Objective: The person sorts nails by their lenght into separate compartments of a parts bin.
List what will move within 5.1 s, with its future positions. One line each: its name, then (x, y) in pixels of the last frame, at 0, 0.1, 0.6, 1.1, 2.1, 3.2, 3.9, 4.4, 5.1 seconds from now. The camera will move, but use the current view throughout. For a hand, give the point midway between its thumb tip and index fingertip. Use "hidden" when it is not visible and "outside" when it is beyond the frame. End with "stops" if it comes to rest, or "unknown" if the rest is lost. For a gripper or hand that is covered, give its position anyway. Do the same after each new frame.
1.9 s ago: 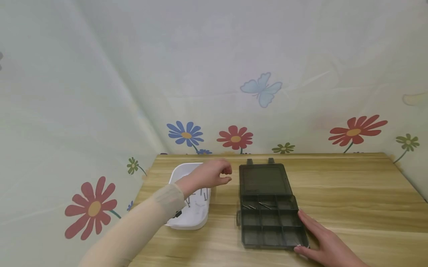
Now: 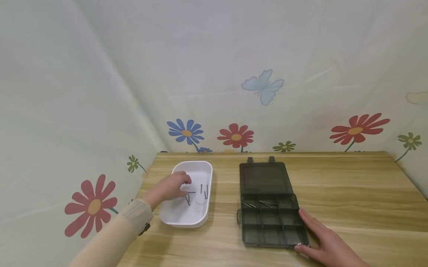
long metal nail: (189, 192) (189, 192) (189, 192) (189, 192) (192, 187) (221, 175) (254, 186) (266, 198) (270, 199)
left hand: (186, 188) (186, 188) (186, 190) (187, 191) (187, 186) (214, 176) (245, 184) (259, 192) (260, 196)

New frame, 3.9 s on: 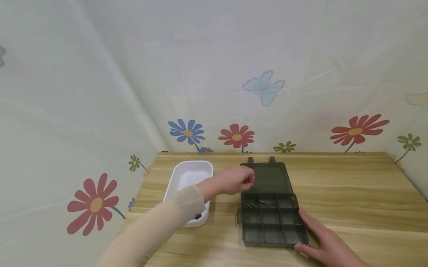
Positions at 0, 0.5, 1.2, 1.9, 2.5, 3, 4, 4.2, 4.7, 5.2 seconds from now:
long metal nail: (255, 185) (266, 197) (270, 199) (266, 201) stops
left hand: (246, 183) (260, 191) (261, 195) (255, 187) (224, 176) (201, 177) (185, 193) (185, 195) (184, 197) (188, 197)

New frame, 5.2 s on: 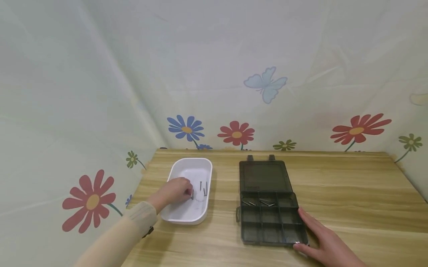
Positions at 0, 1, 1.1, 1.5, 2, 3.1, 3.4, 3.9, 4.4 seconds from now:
long metal nail: (187, 194) (194, 186) (197, 184) (214, 179) (237, 182) (268, 195) (271, 197) (271, 199) (265, 201)
left hand: (187, 195) (189, 186) (191, 184) (207, 179) (230, 181) (261, 192) (262, 193) (262, 193) (259, 189)

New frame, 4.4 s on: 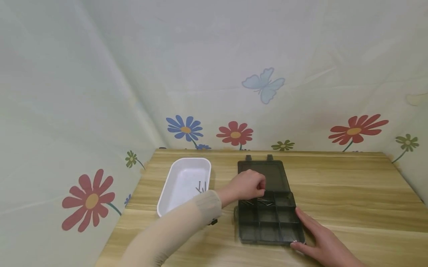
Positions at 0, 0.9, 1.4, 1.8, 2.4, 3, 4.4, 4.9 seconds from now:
left hand: (257, 189) (220, 179) (204, 175) (197, 176) (197, 181) stops

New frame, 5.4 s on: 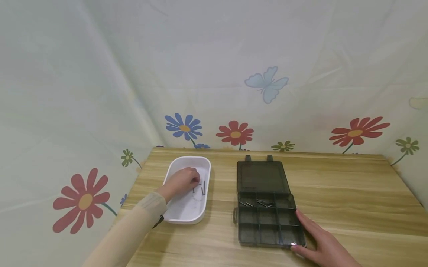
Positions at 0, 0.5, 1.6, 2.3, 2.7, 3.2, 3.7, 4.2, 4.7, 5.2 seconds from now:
short metal nail: (199, 184) (199, 180) (236, 185) (251, 195) (249, 200) stops
left hand: (195, 182) (194, 180) (231, 184) (242, 194) (242, 192) (233, 186) (212, 178) (195, 178) (191, 182) (191, 185)

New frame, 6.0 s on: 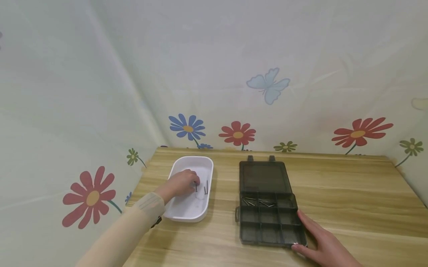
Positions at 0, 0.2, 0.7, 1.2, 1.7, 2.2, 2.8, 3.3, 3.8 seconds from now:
short metal nail: (196, 188) (197, 188) (199, 188) (200, 184) (217, 177) (238, 188) (250, 195) (249, 202) (249, 202)
left hand: (193, 186) (194, 187) (194, 187) (194, 183) (211, 177) (232, 187) (241, 193) (242, 191) (223, 179)

